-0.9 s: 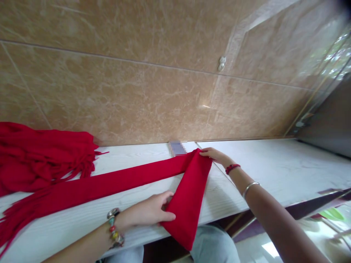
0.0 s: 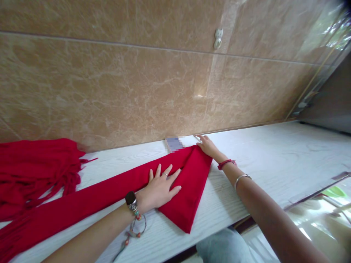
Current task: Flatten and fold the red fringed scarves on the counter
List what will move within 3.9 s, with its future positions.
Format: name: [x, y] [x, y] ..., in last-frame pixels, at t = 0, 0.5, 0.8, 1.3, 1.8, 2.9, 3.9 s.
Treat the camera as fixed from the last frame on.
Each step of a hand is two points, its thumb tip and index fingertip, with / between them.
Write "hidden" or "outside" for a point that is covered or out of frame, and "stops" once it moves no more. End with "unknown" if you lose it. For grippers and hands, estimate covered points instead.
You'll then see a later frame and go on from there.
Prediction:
red fringed scarf: [140, 178] [139, 178] [146, 175] [150, 174] [147, 175] [136, 181] [180, 173]
left hand: [180, 187]/[180, 170] [179, 184]/[181, 170] [187, 197]/[187, 180] [189, 214]/[190, 212] [190, 222]/[195, 227] [47, 224]/[53, 215] [168, 175]/[167, 166]
right hand: [197, 143]/[195, 136] [189, 150]/[188, 141] [189, 149]/[186, 145] [202, 192]/[193, 190] [205, 191]/[202, 194] [129, 214]/[121, 194] [185, 179]/[179, 181]

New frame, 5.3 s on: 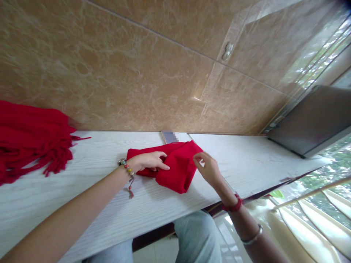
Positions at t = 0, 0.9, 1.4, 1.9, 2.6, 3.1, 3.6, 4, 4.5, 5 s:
red fringed scarf: [173, 165] [181, 164] [179, 169] [181, 168] [172, 168] [137, 164] [137, 162] [138, 165] [136, 162] [135, 162]
left hand: [170, 169]/[170, 162] [172, 167]/[170, 162] [167, 179]/[172, 159] [161, 174]/[167, 154] [150, 157]/[158, 148] [113, 155]/[120, 149] [117, 153]/[118, 147] [108, 148]/[108, 140] [120, 141]/[120, 135] [125, 144]/[130, 141]
right hand: [193, 159]/[190, 159] [213, 170]/[210, 166] unknown

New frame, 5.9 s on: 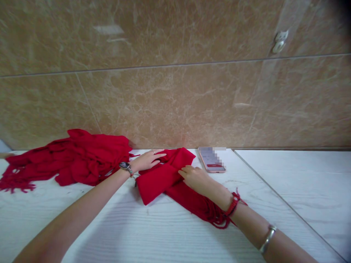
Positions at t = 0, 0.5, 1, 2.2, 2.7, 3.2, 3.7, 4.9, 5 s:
red fringed scarf: [172, 177] [173, 178] [175, 179] [180, 184] [173, 185] [174, 184] [171, 183] [172, 188] [173, 187]
left hand: [158, 162]/[166, 157] [154, 169]/[157, 164] [145, 191]/[152, 170] unknown
right hand: [185, 177]/[180, 175] [182, 160]/[179, 152] [179, 151]/[183, 155] [187, 159]/[185, 155] [171, 162]/[168, 164] [170, 166]/[167, 168] [175, 173]/[171, 166] [173, 176]/[168, 169] [174, 176]/[169, 167]

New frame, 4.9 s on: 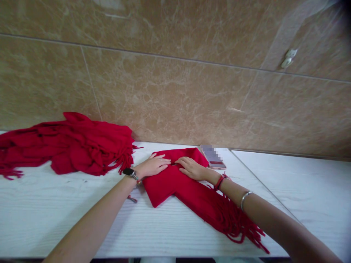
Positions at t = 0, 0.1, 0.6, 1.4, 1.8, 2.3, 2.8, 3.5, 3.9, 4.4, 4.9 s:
red fringed scarf: [178, 180] [179, 180] [178, 179] [180, 177] [180, 177] [183, 177] [182, 175] [182, 176] [182, 175] [182, 175] [185, 178]
left hand: [167, 165]/[172, 164] [168, 166]/[172, 166] [160, 166]/[167, 166] [171, 171]/[176, 163] [159, 185]/[160, 168] [171, 195]/[175, 178] [172, 197]/[178, 192] [170, 194]/[171, 194] [173, 191]/[171, 193] [171, 196]/[173, 198] [176, 190]/[181, 179]
right hand: [179, 169]/[174, 163] [181, 170]/[175, 161] [184, 169]/[177, 163] [187, 153]/[185, 150] [188, 154]/[190, 157] [192, 159]/[189, 151] [198, 161]/[192, 153] [192, 179]/[185, 178] [192, 179]/[186, 178] [194, 177]/[188, 178] [190, 173]/[183, 160]

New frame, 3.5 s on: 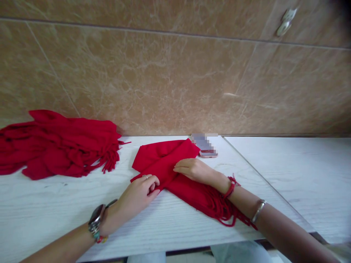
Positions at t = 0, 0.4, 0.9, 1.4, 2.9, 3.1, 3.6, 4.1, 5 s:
left hand: [156, 189]/[157, 190] [158, 187]/[157, 189] [157, 191]/[160, 193] [161, 185]/[167, 173] [154, 161]/[157, 161] [153, 161]/[153, 163] [154, 162]/[161, 157] [157, 161]/[163, 158] [152, 163]/[155, 152]
right hand: [179, 172]/[172, 172] [179, 172]/[174, 171] [181, 170]/[176, 171] [176, 167]/[169, 153] [166, 161]/[161, 156] [167, 161]/[162, 157] [171, 159]/[169, 152] [172, 158]/[168, 155] [185, 202]/[179, 180]

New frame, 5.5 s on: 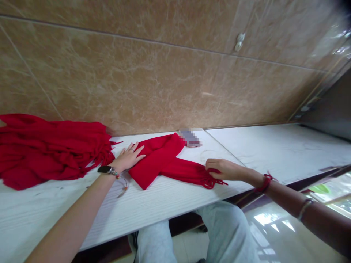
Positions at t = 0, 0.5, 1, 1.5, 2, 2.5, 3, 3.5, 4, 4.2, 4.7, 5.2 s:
red fringed scarf: [160, 159] [152, 156] [154, 152] stops
left hand: [144, 155]/[144, 147] [139, 149]/[141, 142] [160, 167]/[163, 166] [159, 166]/[160, 166] [160, 165]/[159, 167] [161, 164]/[160, 165] [160, 164]/[161, 165] [158, 166]/[162, 166] [164, 169]/[163, 167] [162, 167]/[162, 167] stops
right hand: [210, 172]/[206, 174] [181, 169]/[174, 166] [186, 168]/[184, 168] [184, 169]/[183, 167] [186, 171]/[185, 169] [181, 168]/[184, 169] [184, 164]/[186, 168] [187, 169]/[184, 173] [186, 173]/[184, 172] [186, 171]/[185, 172] [185, 172]/[186, 172] [187, 169]/[186, 172]

